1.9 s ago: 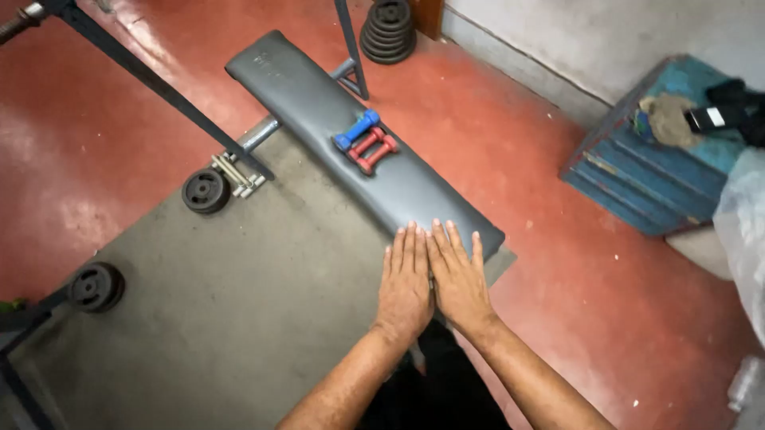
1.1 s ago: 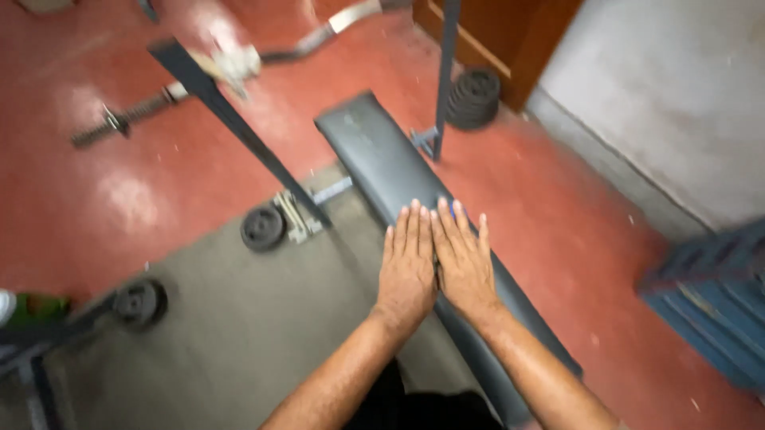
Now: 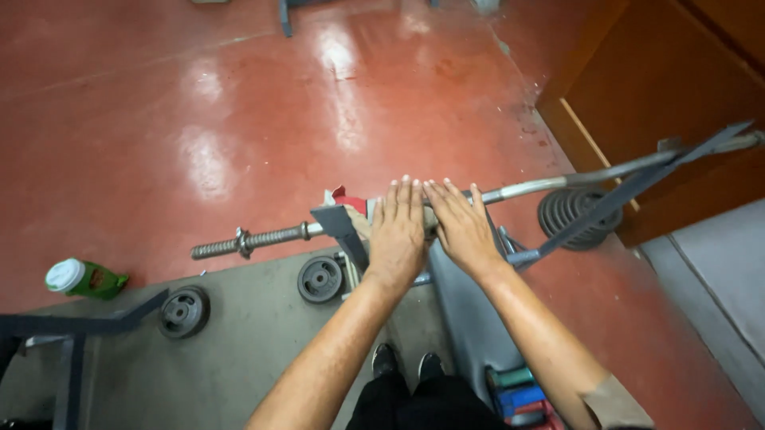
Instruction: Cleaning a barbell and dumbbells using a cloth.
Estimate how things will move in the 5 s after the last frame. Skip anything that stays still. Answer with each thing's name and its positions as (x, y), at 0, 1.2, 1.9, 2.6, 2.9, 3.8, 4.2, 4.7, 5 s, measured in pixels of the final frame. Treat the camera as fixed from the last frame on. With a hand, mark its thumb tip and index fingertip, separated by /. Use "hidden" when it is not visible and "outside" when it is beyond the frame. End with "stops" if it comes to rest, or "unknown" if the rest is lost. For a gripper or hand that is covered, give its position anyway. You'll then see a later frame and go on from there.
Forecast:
red and white cloth: (353, 210) (334, 183) (337, 182) (424, 169) (426, 173) (392, 172) (447, 174) (498, 172) (475, 178)
grey-beige rag: (429, 217) (409, 203) (452, 198) (474, 181) (472, 180) (450, 180) (489, 180) (544, 164) (530, 170)
left hand: (423, 234)/(414, 182) (387, 222)/(390, 186) (370, 215)/(375, 176) (454, 226)/(456, 188) (454, 206)/(452, 170) (405, 220)/(414, 183) (473, 212)/(471, 173) (533, 183)/(535, 160) (504, 205)/(515, 169)
right hand: (442, 224)/(428, 185) (411, 185)/(417, 192) (461, 173)/(469, 177) (482, 164)/(491, 167) (469, 174)/(477, 174) (424, 186)/(429, 181) (485, 175)/(489, 174) (543, 166)/(545, 163) (529, 178)/(532, 171)

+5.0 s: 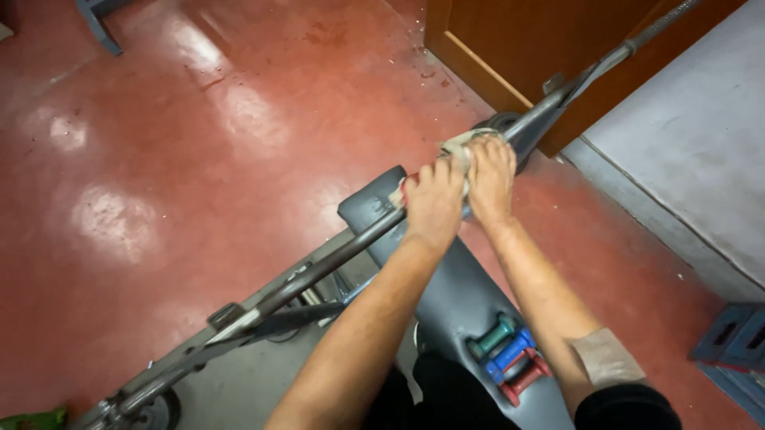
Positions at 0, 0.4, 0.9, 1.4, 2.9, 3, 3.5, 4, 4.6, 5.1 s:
red and white cloth: (416, 189) (308, 238) (305, 268) (402, 199) (324, 241) (309, 251) (299, 246) (307, 242) (321, 261) (350, 236)
grey-beige rag: (467, 147) (369, 217) (363, 227) (455, 171) (392, 199) (377, 213) (352, 221) (372, 220) (390, 231) (441, 189)
left hand: (454, 194)/(453, 152) (341, 278)/(338, 234) (342, 244)/(337, 221) (443, 185)/(441, 150) (361, 232)/(356, 218) (346, 243)/(340, 231) (339, 241)/(332, 227) (347, 243)/(339, 214) (362, 237)/(353, 213) (380, 239)/(375, 205)
right hand: (469, 154)/(469, 145) (358, 241)/(355, 220) (354, 235)/(353, 224) (455, 168)/(453, 158) (375, 214)/(372, 208) (360, 226)/(359, 216) (345, 225)/(346, 220) (364, 223)/(366, 214) (381, 223)/(375, 210) (414, 202)/(418, 191)

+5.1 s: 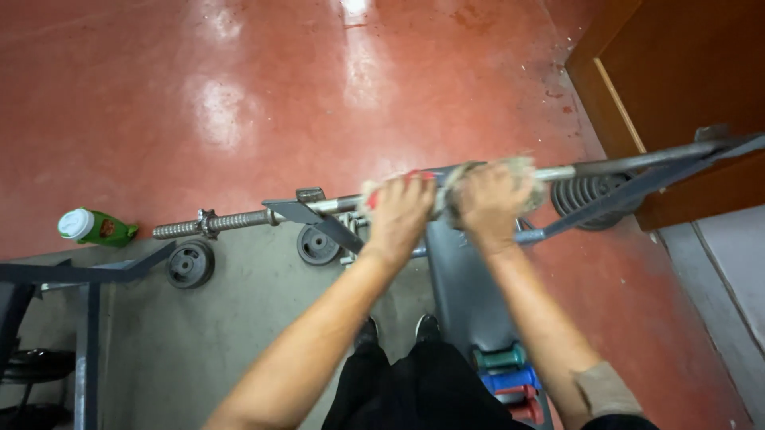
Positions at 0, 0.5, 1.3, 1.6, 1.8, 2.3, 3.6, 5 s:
red and white cloth: (394, 191) (364, 195) (331, 223) (331, 205) (336, 207) (344, 204) (327, 220) (275, 210)
grey-beige rag: (493, 185) (453, 199) (344, 191) (373, 175) (370, 188) (366, 186) (362, 189) (363, 239)
left hand: (418, 206)/(427, 174) (387, 219)/(395, 185) (360, 241)/(329, 217) (366, 228)/(322, 200) (367, 237)/(344, 208) (371, 239)/(362, 203) (349, 241)/(336, 219) (321, 209)/(297, 184)
right hand: (463, 186)/(471, 178) (416, 178)/(419, 176) (352, 207)/(354, 178) (388, 200)/(385, 173) (382, 211)/(384, 189) (377, 200)/(374, 188) (354, 201)/(343, 196) (378, 233)/(379, 218)

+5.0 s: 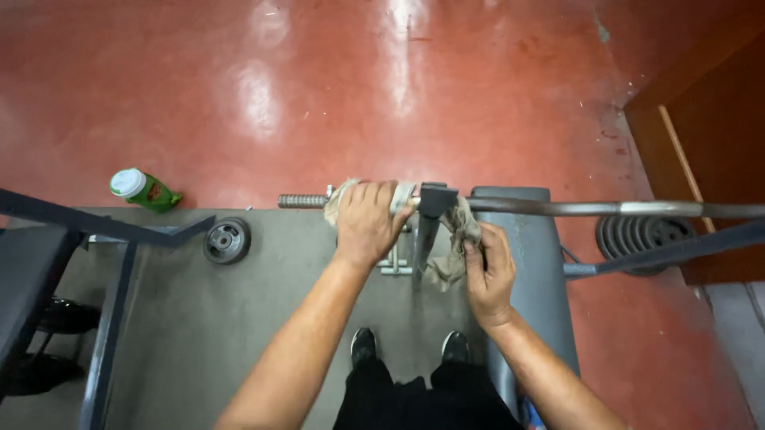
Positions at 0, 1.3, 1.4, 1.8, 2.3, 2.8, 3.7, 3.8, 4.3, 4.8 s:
red and white cloth: (368, 198) (354, 163) (355, 160) (284, 208) (297, 175) (297, 190) (293, 186) (307, 191) (293, 179) (316, 192)
grey-beige rag: (455, 242) (409, 194) (410, 195) (357, 191) (341, 183) (366, 183) stops
left hand: (414, 206)/(394, 177) (364, 163)/(352, 162) (361, 167)/(349, 164) (284, 213)/(287, 184) (306, 182)/(294, 163) (330, 185)/(321, 177) (322, 199)/(319, 170) (332, 179)/(328, 183) (325, 200)/(315, 167) (333, 169)/(332, 177)
right hand: (472, 240)/(477, 225) (367, 178)/(374, 185) (374, 176)/(377, 181) (364, 179)/(364, 171) (344, 165)/(345, 157) (349, 170)/(357, 176) (348, 166)/(355, 173) stops

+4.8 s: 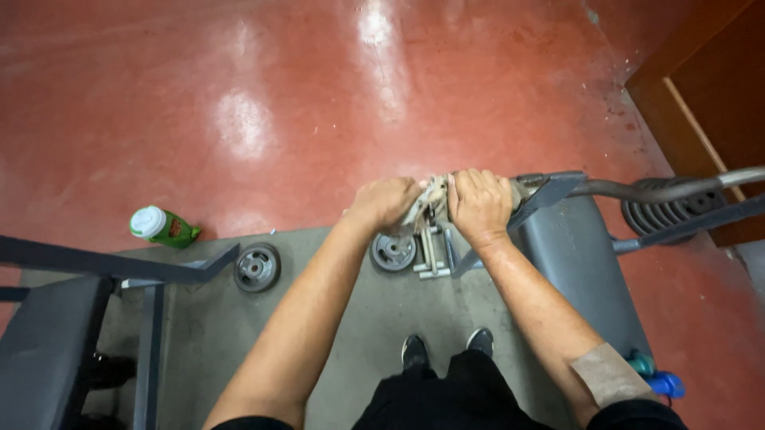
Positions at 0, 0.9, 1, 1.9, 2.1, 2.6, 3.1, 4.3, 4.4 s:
red and white cloth: (403, 210) (420, 191) (424, 194) (430, 179) (429, 186) (427, 188) (441, 171) (660, 152) (679, 151)
grey-beige rag: (480, 193) (474, 185) (494, 181) (495, 190) (496, 188) (478, 186) (527, 226) (694, 168) (709, 156)
left hand: (422, 185)/(414, 193) (453, 216)/(448, 187) (454, 194)/(443, 176) (434, 162)/(422, 172) (431, 162)/(422, 176) (448, 189)/(437, 174) (437, 165)/(431, 165) (666, 153)/(655, 129) (686, 154)/(673, 130)
right hand: (448, 178)/(457, 185) (459, 177)/(464, 175) (476, 185)/(476, 182) (455, 198)/(455, 185) (464, 222)/(456, 198) (454, 180)/(461, 178) (549, 231)/(549, 210) (671, 188)/(683, 164) (711, 173)/(725, 150)

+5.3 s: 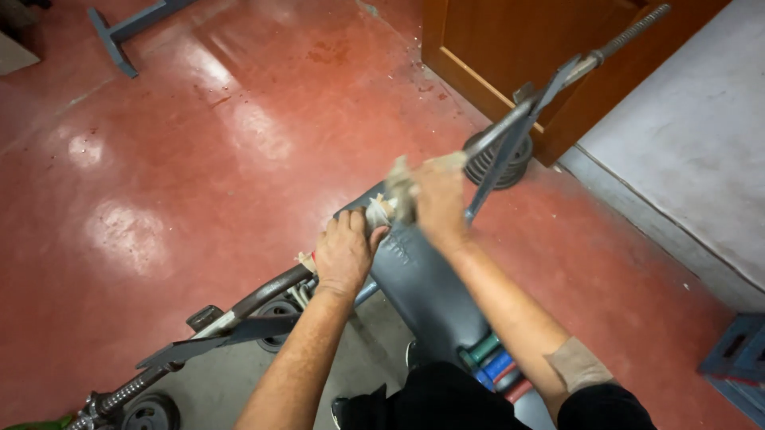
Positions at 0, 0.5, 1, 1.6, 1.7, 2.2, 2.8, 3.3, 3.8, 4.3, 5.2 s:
grey-beige rag: (416, 185) (440, 167) (472, 147) (467, 151) (458, 153) (417, 194) (424, 191) (426, 197) (428, 191) (424, 185) (415, 197)
right hand: (422, 185)/(425, 165) (435, 162)/(435, 155) (477, 154)/(473, 138) (471, 164)/(470, 142) (466, 164)/(463, 145) (438, 203)/(422, 190) (439, 190)/(431, 171) (443, 198)/(434, 177) (445, 197)/(435, 177) (439, 195)/(428, 171) (411, 240)/(394, 201)

